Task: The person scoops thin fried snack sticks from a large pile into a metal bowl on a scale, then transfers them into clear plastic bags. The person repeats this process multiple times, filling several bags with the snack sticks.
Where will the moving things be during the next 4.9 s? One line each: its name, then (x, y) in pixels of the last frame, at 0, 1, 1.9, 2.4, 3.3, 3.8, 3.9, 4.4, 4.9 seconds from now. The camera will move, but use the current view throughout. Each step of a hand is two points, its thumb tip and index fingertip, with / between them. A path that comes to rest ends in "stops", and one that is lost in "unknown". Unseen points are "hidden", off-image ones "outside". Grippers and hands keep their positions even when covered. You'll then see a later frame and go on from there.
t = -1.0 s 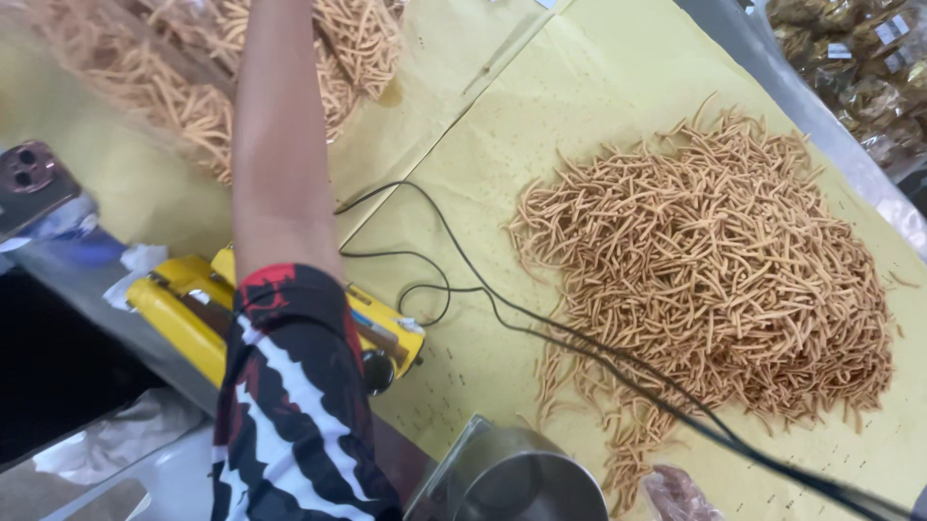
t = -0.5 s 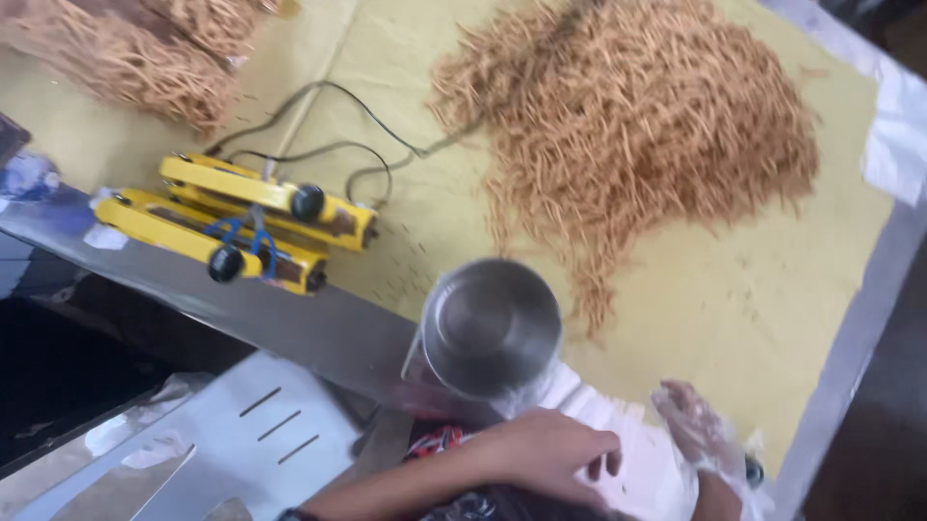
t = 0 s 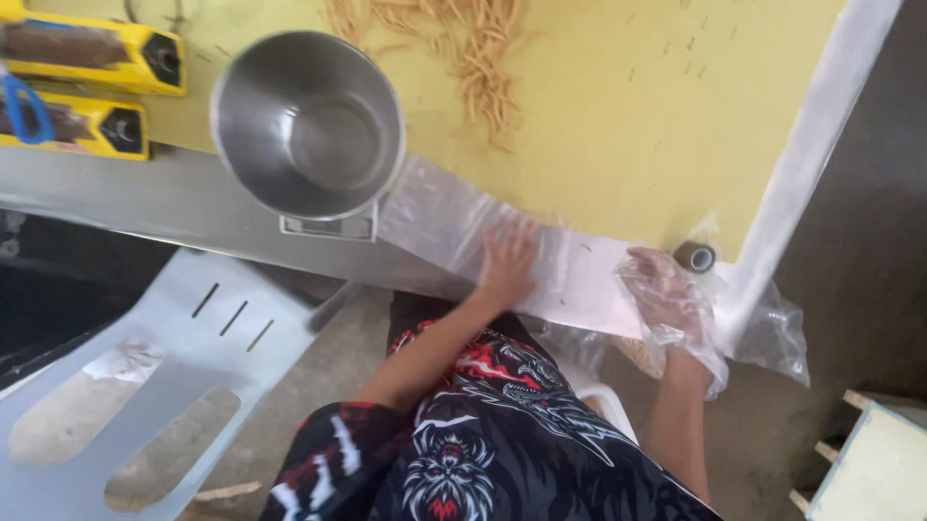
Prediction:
clear plastic bag: (471, 234) (513, 263) outside outside outside outside outside outside outside
left hand: (532, 277)/(534, 239) (517, 277)/(506, 258) outside outside outside outside outside outside outside
right hand: (628, 275)/(637, 253) (599, 275)/(597, 264) outside outside outside outside outside (647, 2)/(600, 14) outside

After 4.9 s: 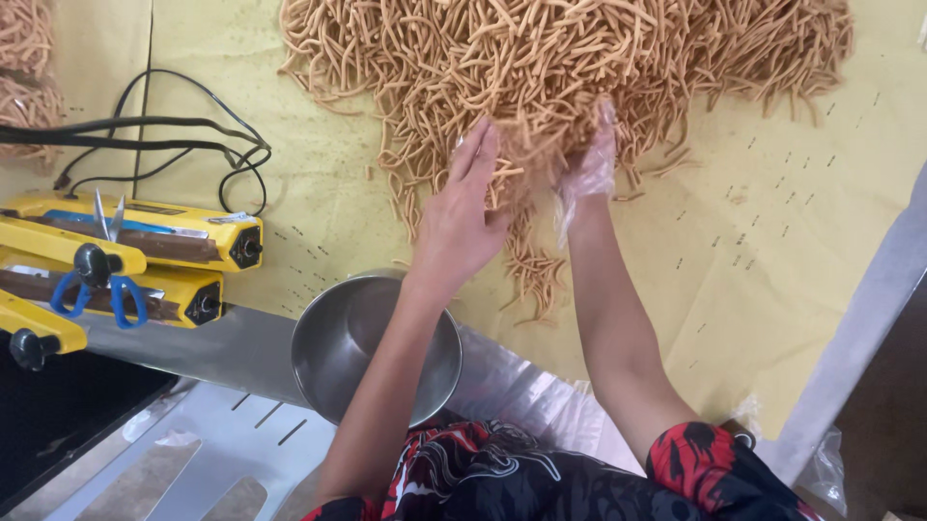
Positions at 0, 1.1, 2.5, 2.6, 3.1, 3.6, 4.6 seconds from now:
clear plastic bag: (500, 171) (463, 317) (390, 391) (394, 411) (392, 427) (432, 411) (427, 426)
handful of fried snack sticks: (503, 174) (462, 321) (387, 391) (392, 414) (390, 429) (403, 427) (427, 425)
small pinch of snack sticks: hidden hidden hidden hidden (566, 275) (582, 311) hidden
left hand: (496, 214)/(486, 121) (447, 350)/(441, 251) (404, 418)/(414, 368) (389, 425)/(395, 381) (358, 434)/(351, 406) (438, 413)/(441, 400) (423, 414)/(426, 400)
right hand: (619, 105)/(582, 88) (624, 201)/(639, 170) (513, 260)/(540, 232) (523, 264)/(547, 236) (570, 271)/(577, 267) (591, 308)/(596, 304) (603, 313)/(603, 311)

